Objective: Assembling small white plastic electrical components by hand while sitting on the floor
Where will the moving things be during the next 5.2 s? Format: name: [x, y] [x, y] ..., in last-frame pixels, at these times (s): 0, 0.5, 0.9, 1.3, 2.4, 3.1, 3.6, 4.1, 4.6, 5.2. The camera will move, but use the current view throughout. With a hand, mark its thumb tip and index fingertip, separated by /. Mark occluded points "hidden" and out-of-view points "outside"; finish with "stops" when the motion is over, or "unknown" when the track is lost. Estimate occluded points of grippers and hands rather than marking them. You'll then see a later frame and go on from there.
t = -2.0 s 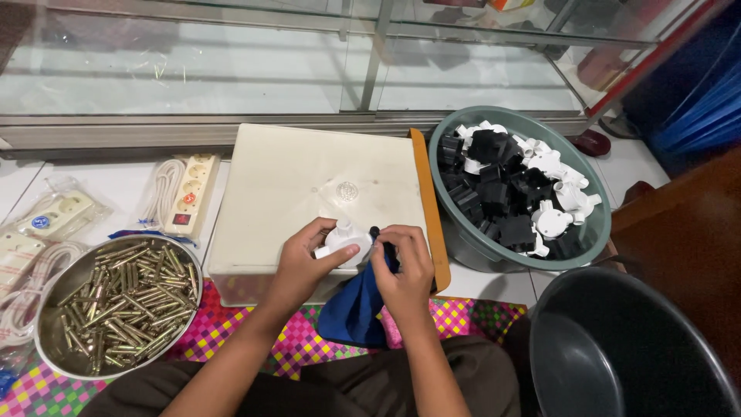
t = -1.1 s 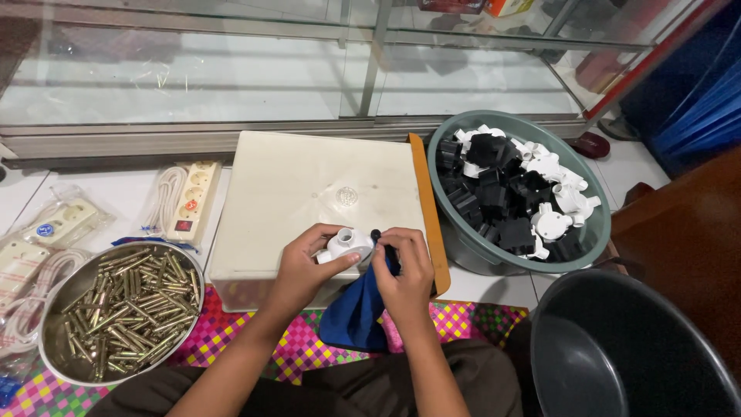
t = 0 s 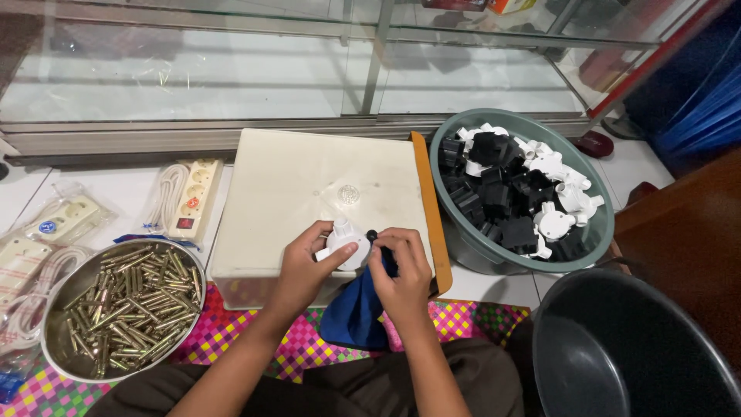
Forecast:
left hand: [357, 245]/[349, 231] [362, 258]/[354, 233] [352, 242]/[345, 232] [361, 252]/[351, 232] [357, 251]/[348, 230] [361, 257]/[352, 230] [356, 248]/[343, 220] [355, 248]/[344, 222] [338, 236]/[317, 201] [327, 228]/[335, 210]
right hand: [378, 243]/[375, 244] [384, 241]/[381, 241] [376, 244]/[374, 244] [383, 241]/[381, 241] [375, 244]/[372, 245] [375, 242]/[372, 242] [382, 241]/[379, 241] [375, 243]/[372, 241] [378, 242]/[377, 242] [362, 247]/[360, 246]

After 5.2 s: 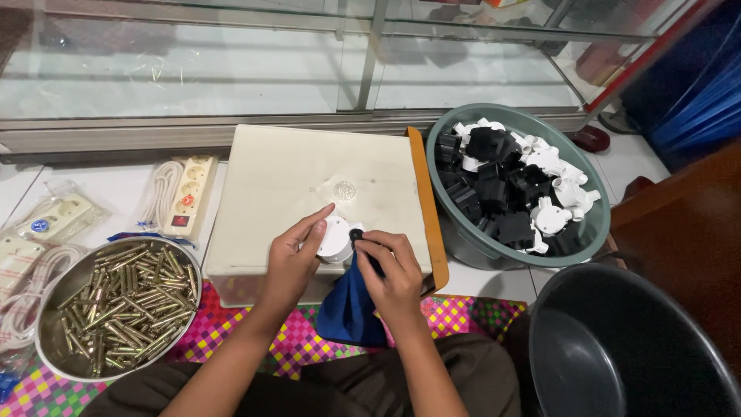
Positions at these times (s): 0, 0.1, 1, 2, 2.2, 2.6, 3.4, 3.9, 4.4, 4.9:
left hand: [323, 225]/[332, 206] [324, 226]/[333, 206] [361, 265]/[345, 211] [356, 255]/[339, 211] [361, 260]/[344, 216] [361, 261]/[344, 215] [363, 264]/[347, 219] [354, 247]/[347, 216] [363, 264]/[347, 221] [351, 242]/[351, 219]
right hand: [358, 244]/[357, 243] [359, 244]/[357, 244] [374, 236]/[373, 231] [367, 239]/[364, 233] [375, 236]/[371, 231] [372, 237]/[367, 232] [376, 237]/[372, 232] [373, 237]/[366, 231] [378, 235]/[372, 230] [377, 234]/[376, 231]

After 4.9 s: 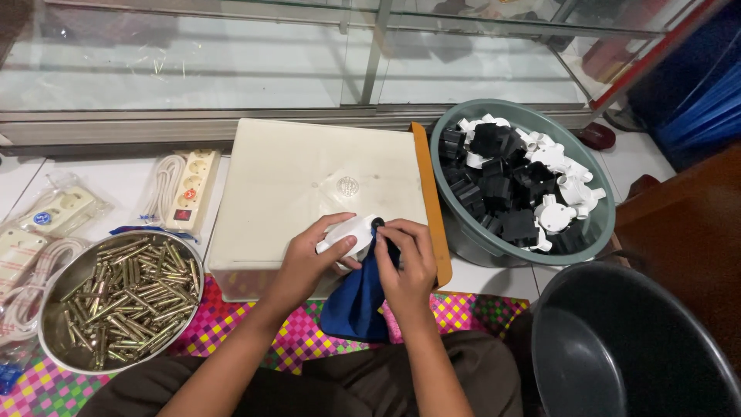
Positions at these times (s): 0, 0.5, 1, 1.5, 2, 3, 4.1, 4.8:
white round plastic junction box: [350, 235] [350, 236] [351, 237] [348, 237] [352, 237] [343, 231] [333, 235] [331, 231]
dark blue cloth: [358, 299] [355, 299] [356, 299] [355, 300] [358, 301] [366, 302] [360, 317] [369, 305]
left hand: [354, 239]/[354, 215] [348, 234]/[361, 227] [357, 240]/[361, 237] [353, 235]/[357, 244] [354, 243]/[358, 233] [353, 262]/[343, 207] [334, 262]/[335, 215] [338, 251]/[323, 209]
right hand: [381, 232]/[379, 228] [380, 231]/[378, 229] [385, 231]/[380, 227] [378, 234]/[374, 229] [392, 233]/[383, 228] [384, 238]/[390, 238] [356, 252]/[360, 239] [357, 246]/[363, 238]

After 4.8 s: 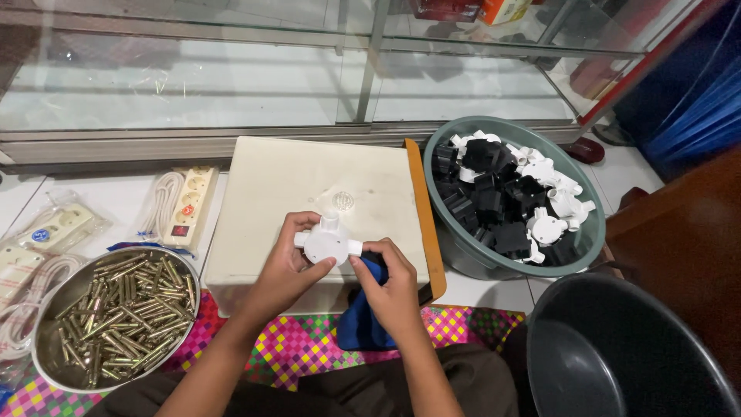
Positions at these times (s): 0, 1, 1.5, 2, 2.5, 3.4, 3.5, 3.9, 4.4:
white round plastic junction box: [326, 243] [324, 237] [326, 238] [324, 237] [328, 236] [327, 235] [327, 234] [325, 234] [308, 221]
dark blue cloth: [364, 315] [356, 317] [363, 316] [360, 314] [351, 324] [355, 316] stops
left hand: [332, 263]/[319, 222] [327, 252]/[319, 219] [327, 253]/[318, 218] [331, 260]/[314, 222] [338, 258]/[322, 219] [334, 253]/[321, 215] [329, 254]/[317, 217] [328, 241]/[317, 218] [316, 233]/[295, 204]
right hand: [351, 257]/[357, 249] [347, 260]/[353, 252] [349, 262]/[354, 253] [348, 258]/[353, 248] [364, 253]/[360, 245] [358, 258]/[354, 248] [359, 257]/[356, 248] [358, 254]/[353, 249] [370, 250]/[365, 239]

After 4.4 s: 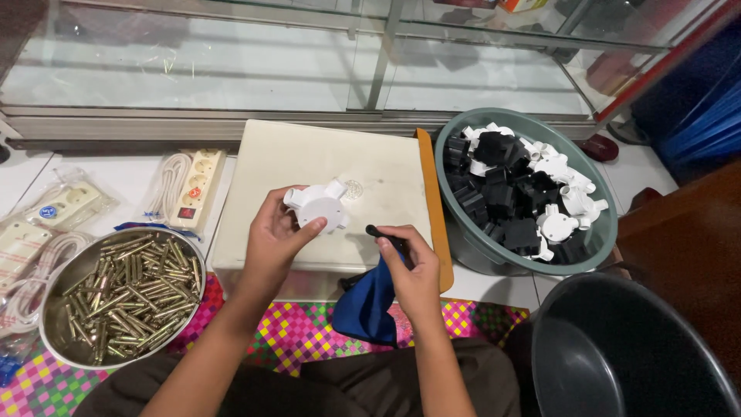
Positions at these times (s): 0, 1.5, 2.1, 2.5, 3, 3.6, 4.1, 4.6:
white round plastic junction box: [318, 208] [336, 242] [339, 237] [346, 238] stops
left hand: [326, 221]/[306, 190] [336, 244]/[344, 217] [338, 246]/[338, 211] [344, 247]/[347, 212] [342, 238]/[344, 213] [345, 238]/[347, 212] stops
right hand: [381, 241]/[377, 229] [365, 249]/[366, 239] [370, 244]/[370, 235] [377, 241]/[378, 234] [372, 241]/[374, 234] [379, 242]/[380, 236] [379, 242]/[380, 236] [385, 238]/[385, 235]

